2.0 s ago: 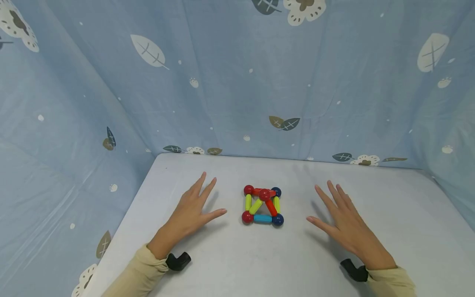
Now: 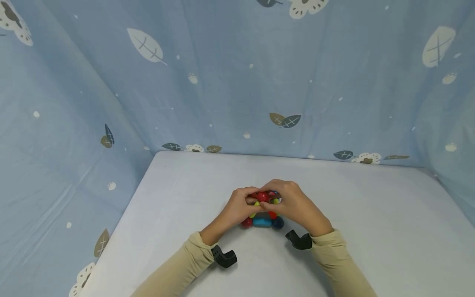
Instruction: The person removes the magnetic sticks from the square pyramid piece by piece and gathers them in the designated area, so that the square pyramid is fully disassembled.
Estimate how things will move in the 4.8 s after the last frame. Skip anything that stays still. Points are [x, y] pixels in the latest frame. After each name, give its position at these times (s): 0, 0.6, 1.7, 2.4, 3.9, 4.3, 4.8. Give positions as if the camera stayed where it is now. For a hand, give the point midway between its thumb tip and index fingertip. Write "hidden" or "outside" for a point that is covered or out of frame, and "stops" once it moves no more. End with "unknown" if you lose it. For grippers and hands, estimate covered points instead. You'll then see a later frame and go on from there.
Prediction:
red magnetic ball: [263, 196] [264, 197] [263, 196] [263, 196] [306, 180] stops
right hand: [258, 201] [259, 201] [258, 200] [258, 199] [306, 180] stops

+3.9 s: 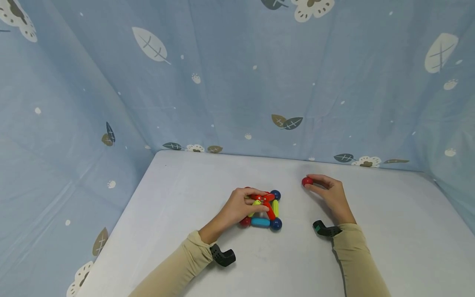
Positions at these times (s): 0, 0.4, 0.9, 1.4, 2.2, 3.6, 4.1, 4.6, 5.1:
yellow-green magnetic stick: [255, 206] [255, 206] [255, 206] [255, 206] [255, 206] [253, 208] [252, 206] [248, 204] [224, 194]
left hand: [267, 204] [267, 204] [267, 204] [268, 204] [269, 205] [254, 214] [252, 212] [248, 207] [220, 198]
right hand: [307, 182] [306, 183] [307, 181] [287, 184] [271, 210] stops

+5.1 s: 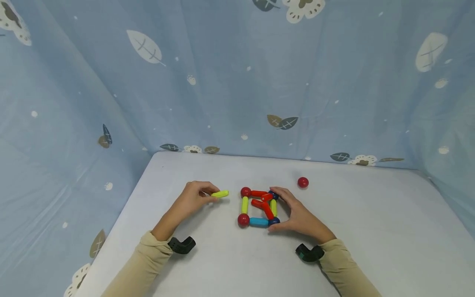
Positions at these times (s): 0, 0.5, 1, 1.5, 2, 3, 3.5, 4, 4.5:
yellow-green magnetic stick: [220, 194] [197, 194] stops
left hand: [217, 198] [192, 195] [189, 195] [190, 194] [212, 195] [258, 207] stops

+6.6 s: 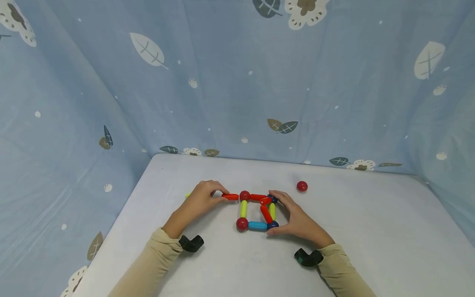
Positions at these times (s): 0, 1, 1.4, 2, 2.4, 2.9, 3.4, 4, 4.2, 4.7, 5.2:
red magnetic stick: [230, 196] [220, 195] [218, 191] [216, 189] stops
left hand: [227, 200] [214, 197] [213, 193] [210, 191] [210, 191] [213, 189] [234, 199] [261, 214] [262, 214] [261, 215] [263, 221]

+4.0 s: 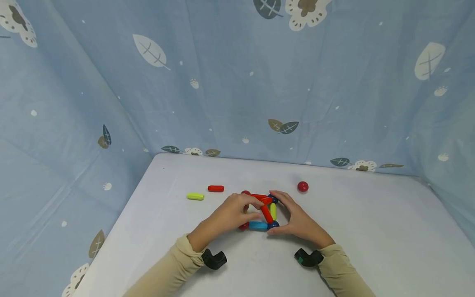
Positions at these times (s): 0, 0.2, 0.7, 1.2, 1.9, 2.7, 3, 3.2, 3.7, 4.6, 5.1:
red magnetic stick: [266, 214] [266, 214] [266, 216] [264, 217] [263, 218] [263, 217] [262, 217] [262, 217] [258, 203] [235, 202] [207, 203]
left hand: [261, 214] [263, 214] [261, 215] [263, 221] [262, 222] [262, 220] [262, 220] [262, 218] [255, 207] [230, 206] [202, 207]

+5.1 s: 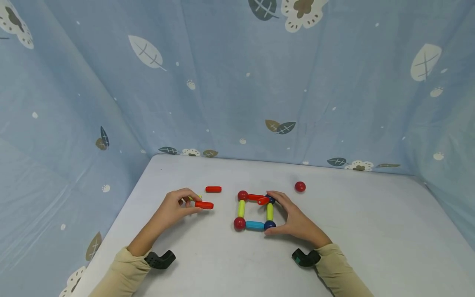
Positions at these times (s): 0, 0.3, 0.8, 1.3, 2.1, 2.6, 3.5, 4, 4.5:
red magnetic stick: [204, 205] [191, 206] [183, 209] stops
left hand: [199, 208] [186, 210] [178, 211] [177, 213] [187, 208] [230, 202] [263, 205] stops

